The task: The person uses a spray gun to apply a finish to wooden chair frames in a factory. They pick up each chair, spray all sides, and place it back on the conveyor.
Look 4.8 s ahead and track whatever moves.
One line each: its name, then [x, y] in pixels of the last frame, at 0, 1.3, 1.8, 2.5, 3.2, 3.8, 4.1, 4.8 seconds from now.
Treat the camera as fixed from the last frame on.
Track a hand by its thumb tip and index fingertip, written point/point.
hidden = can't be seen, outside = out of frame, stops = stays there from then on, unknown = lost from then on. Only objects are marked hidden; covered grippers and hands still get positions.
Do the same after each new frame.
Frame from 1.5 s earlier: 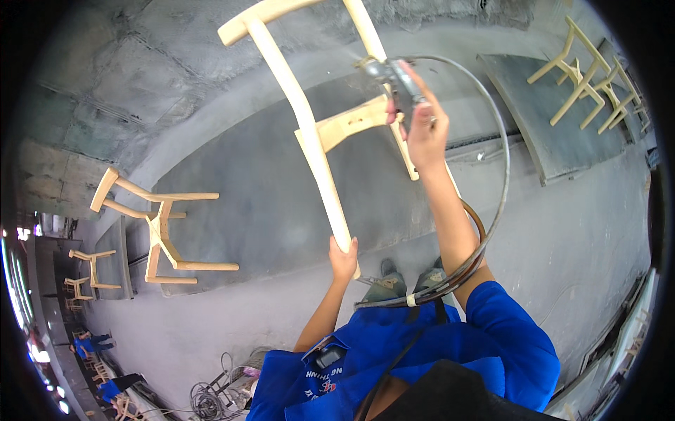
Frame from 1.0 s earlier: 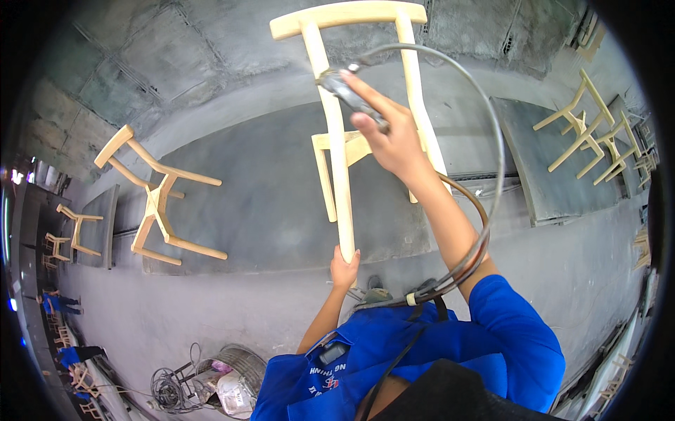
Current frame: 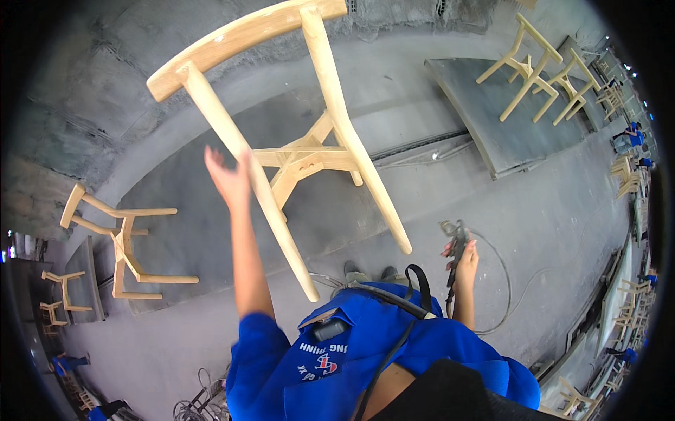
light wooden chair frame: [303, 156] [277, 148] stops
metal spray gun with hoses: [457, 242] [438, 173] [429, 207] [434, 220] [380, 246] [357, 256] [383, 251] [232, 239]
left hand: [247, 156]/[219, 151] [337, 281]/[339, 282] [362, 357]/[356, 354] [312, 321]/[319, 335] [299, 332]/[308, 337] [289, 327]/[296, 333] [294, 321]/[302, 328] [289, 318]/[300, 326]
right hand: [474, 236]/[462, 226] [469, 162]/[432, 165] [442, 195]/[428, 203] [452, 206]/[426, 206] [391, 228]/[375, 236] [365, 233]/[351, 245] [397, 238]/[373, 244] [219, 252]/[244, 233]

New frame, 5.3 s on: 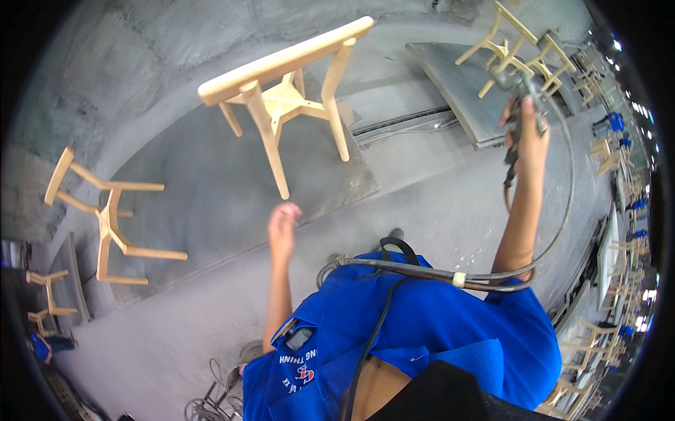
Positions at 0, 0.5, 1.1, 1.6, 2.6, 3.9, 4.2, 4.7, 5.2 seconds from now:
light wooden chair frame: [283, 100] [278, 105] [305, 151] [323, 121] [267, 122] stops
metal spray gun with hoses: [519, 97] [436, 207] [443, 138] [411, 126] [431, 96] [405, 165] [363, 171] [432, 114] [358, 153]
left hand: [289, 208]/[293, 208] [185, 111]/[196, 102] [408, 181]/[399, 148] [403, 102]/[403, 88] [368, 174]/[353, 162] [374, 258]/[369, 260] [342, 261]/[340, 259] [345, 255]/[345, 242] [334, 256]/[332, 242]
right hand: [523, 96]/[505, 104] [441, 204]/[428, 214] [459, 139]/[433, 143] [419, 111]/[405, 124] [445, 85]/[421, 97] [406, 154]/[400, 169] [361, 175]/[367, 170] [432, 137]/[438, 116] [364, 167]/[365, 150]

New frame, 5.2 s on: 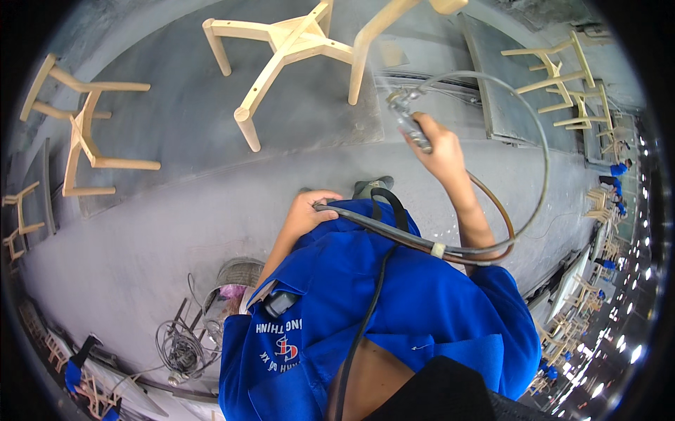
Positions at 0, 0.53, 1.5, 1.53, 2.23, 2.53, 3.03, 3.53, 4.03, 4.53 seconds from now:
light wooden chair frame: [297, 38] [297, 38] [297, 38] [297, 38] [297, 38] [297, 38] [297, 38] [297, 38] [297, 38] [284, 57]
metal spray gun with hoses: [408, 118] [402, 98] [327, 152] [325, 155] [298, 116] [284, 113] [338, 106] [344, 118] [336, 56] [347, 130]
left hand: [336, 216]/[338, 199] [334, 219]/[333, 202] [280, 224]/[277, 211] [278, 224]/[275, 212] [256, 213]/[255, 208] [243, 200]/[242, 205] [254, 191]/[255, 189] [241, 182]/[251, 188] [233, 109]/[225, 107] [261, 128]/[260, 130]
right hand: [409, 136]/[418, 119] [394, 101]/[394, 114] [332, 148]/[322, 160] [326, 149]/[317, 161] [316, 113]/[290, 117] [296, 105]/[279, 114] [355, 113]/[334, 105] [335, 113]/[337, 119] [336, 77]/[344, 45] [344, 135]/[349, 131]

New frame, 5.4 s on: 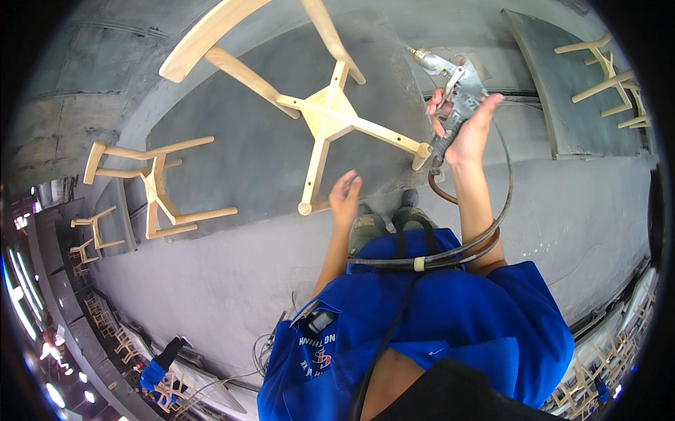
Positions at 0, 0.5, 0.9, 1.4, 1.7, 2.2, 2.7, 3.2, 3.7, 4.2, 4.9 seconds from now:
light wooden chair frame: [328, 113] [331, 112] [327, 111] [327, 112] [324, 113] [326, 112] [329, 110] [334, 109] [330, 109] [330, 108] [285, 69]
metal spray gun with hoses: [459, 93] [393, 122] [317, 166] [174, 191] [105, 211] [61, 213] outside [525, 35] [396, 61] [447, 165] [434, 171]
left hand: [358, 181]/[353, 173] [325, 204]/[304, 182] [330, 206]/[313, 180] [333, 202]/[318, 176] [336, 199]/[320, 171] unknown
right hand: [503, 98]/[448, 86] [436, 122]/[389, 97] [323, 152]/[321, 145] [87, 212]/[74, 162] [100, 234]/[106, 185] [40, 227]/[58, 173] unknown

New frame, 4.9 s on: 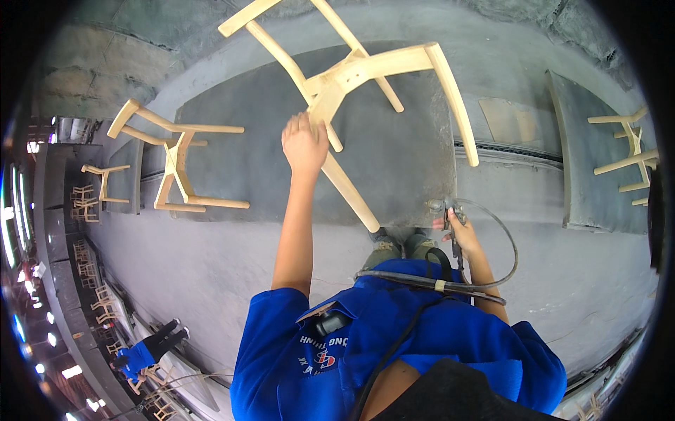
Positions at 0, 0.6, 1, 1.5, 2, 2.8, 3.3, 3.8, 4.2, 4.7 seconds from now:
light wooden chair frame: [335, 84] [324, 69] [323, 71] [313, 82] [313, 83] [332, 73] [334, 90] [357, 90] [363, 92] [379, 112]
metal spray gun with hoses: [451, 218] [442, 131] [448, 149] [382, 134] [401, 183] [421, 172] [446, 203] [540, 187] [528, 221] [507, 255]
left hand: [323, 119]/[306, 114] [298, 87]/[279, 82] [300, 87]/[281, 83] [296, 89]/[278, 84] [293, 93]/[275, 84] [270, 95]/[273, 97] [275, 128]/[289, 119] [314, 158]/[311, 148] [319, 162]/[317, 156] [351, 204]/[345, 194]
right hand: [451, 207]/[442, 214] [459, 120]/[440, 127] [462, 134]/[444, 143] [396, 125]/[375, 138] [407, 173]/[394, 188] [427, 182]/[418, 172] [454, 224]/[438, 207] [551, 196]/[529, 183] [549, 218]/[524, 215] [520, 249]/[502, 254]

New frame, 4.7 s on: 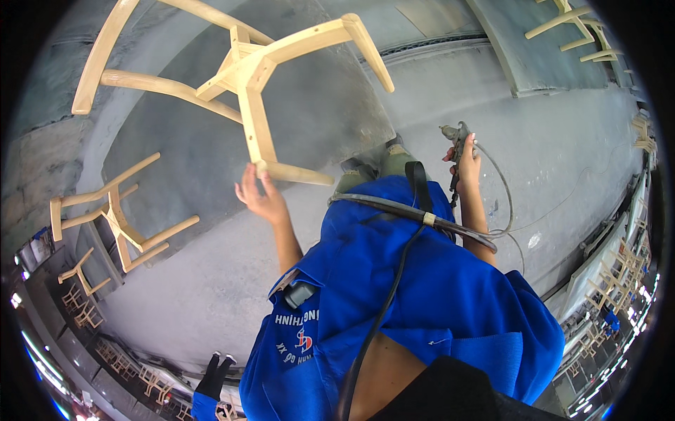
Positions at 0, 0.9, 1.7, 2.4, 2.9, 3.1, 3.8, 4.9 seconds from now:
metal spray gun with hoses: [460, 145] [441, 121] [412, 132] [313, 186] [293, 197] [294, 191] [247, 198] [142, 217]
left hand: [263, 171]/[252, 164] [344, 218]/[347, 216] [332, 245]/[326, 245] [265, 296]/[268, 296] [252, 283]/[255, 276] [244, 269]/[245, 261] [198, 259]/[200, 250] [174, 261]/[182, 253]
right hand: [471, 133]/[454, 145] [463, 104]/[431, 118] [428, 127]/[401, 136] [330, 168]/[310, 183] [285, 186]/[289, 192] [287, 173]/[290, 186] [237, 196]/[250, 179] [140, 228]/[142, 207]

